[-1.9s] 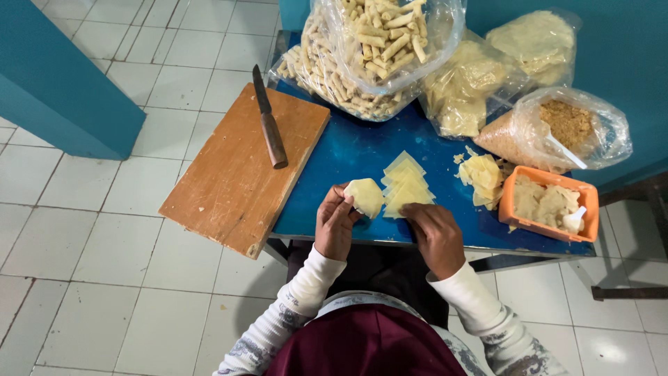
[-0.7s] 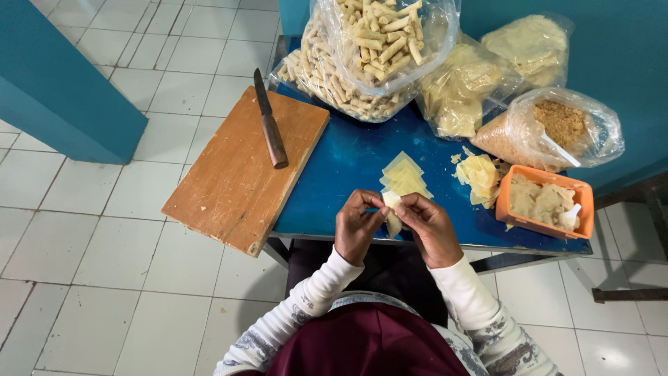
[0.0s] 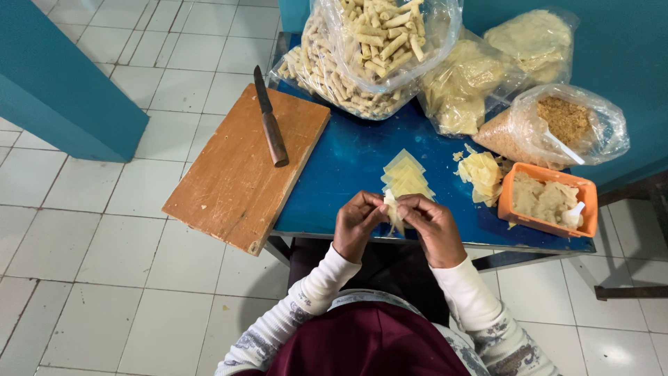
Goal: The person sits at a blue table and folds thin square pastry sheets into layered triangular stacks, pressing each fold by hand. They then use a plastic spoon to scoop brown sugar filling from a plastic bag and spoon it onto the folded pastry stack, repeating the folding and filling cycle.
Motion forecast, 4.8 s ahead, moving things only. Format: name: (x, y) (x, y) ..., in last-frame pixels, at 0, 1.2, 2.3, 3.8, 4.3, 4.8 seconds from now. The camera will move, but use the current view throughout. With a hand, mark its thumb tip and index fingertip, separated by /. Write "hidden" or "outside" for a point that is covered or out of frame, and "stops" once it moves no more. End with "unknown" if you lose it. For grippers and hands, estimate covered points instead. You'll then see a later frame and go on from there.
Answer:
torn pastry sheet: (392, 209) (425, 197) (368, 215) (370, 211) (358, 196) (350, 198)
square pastry wrapper: (394, 212) (375, 210) (393, 216) (402, 222) (412, 225) (412, 225)
left hand: (386, 206)/(383, 205) (364, 198)/(359, 201) (381, 216)/(378, 212) (367, 212)/(366, 198) (350, 194)/(360, 186) (356, 207)/(356, 188)
right hand: (401, 210)/(394, 206) (438, 188)/(433, 183) (402, 212)/(406, 210) (414, 213)/(421, 202) (473, 197)/(469, 184) (516, 236)/(542, 198)

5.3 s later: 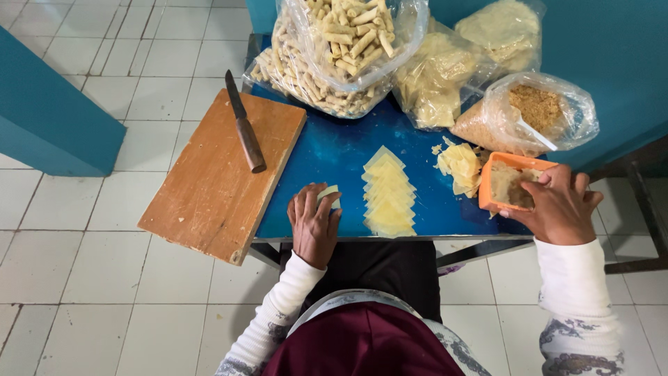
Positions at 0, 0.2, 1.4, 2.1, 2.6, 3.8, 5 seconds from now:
left hand: (339, 211)/(337, 195) (339, 211)/(338, 196) (381, 244)/(379, 213) (389, 249)/(378, 223) stops
right hand: (499, 218)/(522, 190) (501, 217)/(522, 191) (429, 219)/(389, 205) (439, 203)/(400, 186) (435, 205)/(395, 185) (523, 226)/(502, 193) (509, 221)/(503, 213)

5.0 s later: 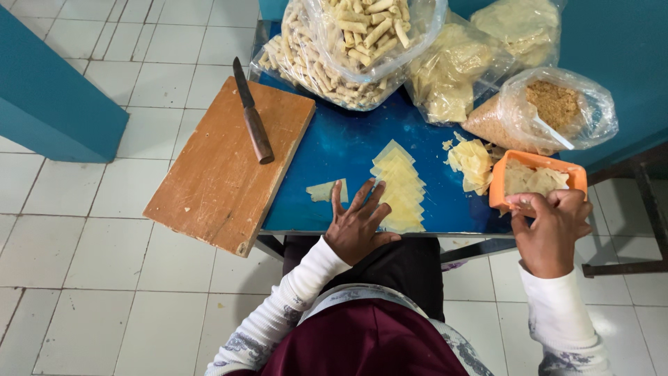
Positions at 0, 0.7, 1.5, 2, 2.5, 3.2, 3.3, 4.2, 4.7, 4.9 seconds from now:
left hand: (399, 238)/(383, 213) (387, 208)/(383, 180) (390, 207)/(383, 179) (391, 206)/(383, 178) (391, 206)/(383, 179) (392, 209)/(382, 181) (392, 208)/(382, 180) (391, 207)/(382, 179) (389, 204)/(382, 178) (385, 200)/(383, 177)
right hand: (517, 217)/(511, 208) (424, 188)/(392, 167) (436, 170)/(397, 152) (515, 219)/(519, 199) (503, 209)/(506, 208) (429, 157)/(401, 142) (431, 162)/(395, 149) (428, 152)/(382, 133) (539, 119)/(540, 114) (553, 139)/(558, 137)

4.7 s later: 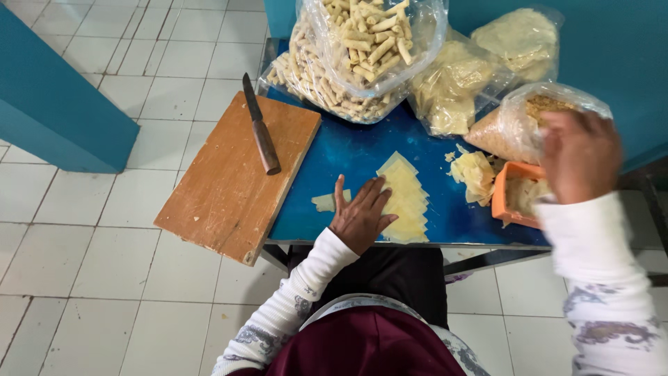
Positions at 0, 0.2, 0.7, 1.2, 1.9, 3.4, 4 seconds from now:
white plastic filling spoon: (549, 142) (548, 141) (554, 139) (562, 137) (423, 231) (545, 128) (547, 143)
left hand: (395, 217)/(388, 192) (392, 213)/(389, 190) (388, 229)/(378, 214) (387, 229)/(377, 218) (384, 231)/(376, 224) (382, 239)/(387, 230) (385, 232)/(387, 225)
right hand: (545, 133)/(546, 128) (560, 152)/(565, 150) (575, 157)/(571, 151) (587, 158)/(583, 151) (445, 240)/(444, 234) (555, 146)/(552, 134) (422, 248)/(429, 236)

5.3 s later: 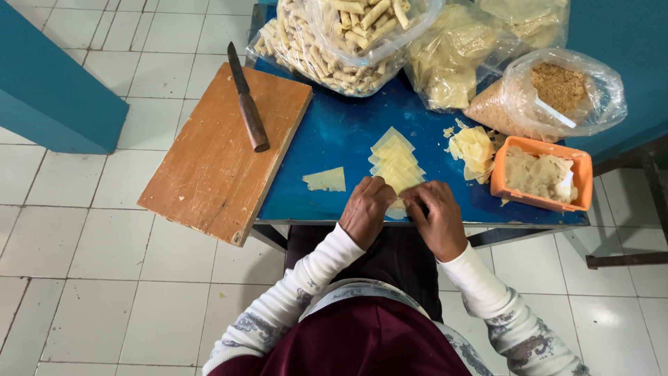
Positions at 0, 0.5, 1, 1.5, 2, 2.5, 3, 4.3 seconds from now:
torn pastry sheet: (326, 180) (326, 180) (326, 180) (326, 180) (326, 180) (326, 180) (326, 180) (400, 202)
square pastry wrapper: (397, 207) (396, 209) (398, 206) (396, 204) (403, 172) (400, 184) hidden hidden
left hand: (386, 201)/(390, 199) (397, 212)/(391, 205) (394, 202)/(391, 198) (389, 216)/(390, 199) (393, 233)/(392, 211) (396, 232)/(393, 207) (373, 213)/(377, 198) (402, 206)/(397, 197)
right hand: (407, 201)/(405, 193) (400, 210)/(404, 202) (402, 204)/(403, 196) (409, 212)/(402, 196) (419, 185)/(396, 159) (403, 185)/(401, 180) (465, 16)/outside (570, 109)/(566, 107)

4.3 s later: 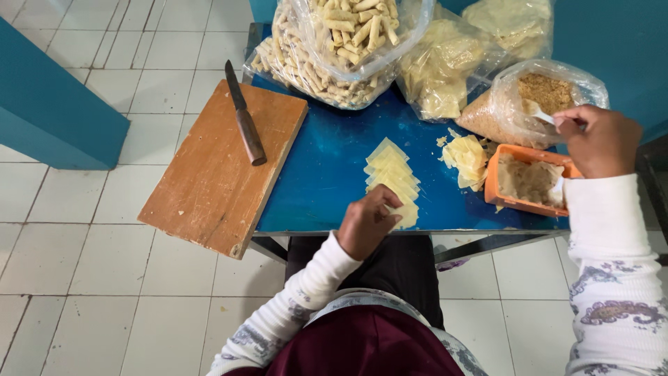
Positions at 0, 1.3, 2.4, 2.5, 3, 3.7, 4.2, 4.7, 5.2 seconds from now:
white plastic filling spoon: (545, 117) (460, 174) (412, 213) (413, 212) (556, 109) (539, 133) (416, 215) (565, 104) (551, 111)
left hand: (397, 216)/(392, 207) (383, 219)/(382, 189) (373, 220)/(367, 216) (373, 218)/(368, 216) (376, 218)/(369, 210) (377, 222)/(371, 204) (379, 222)/(372, 201) (376, 221)/(369, 198) (376, 218)/(368, 191)
right hand: (559, 118)/(555, 116) (483, 184)/(476, 175) (439, 219)/(431, 213) (438, 219)/(432, 214) (581, 124)/(573, 121) (568, 143)/(558, 137) (434, 216)/(433, 214) (581, 126)/(577, 136) (426, 209)/(429, 203)

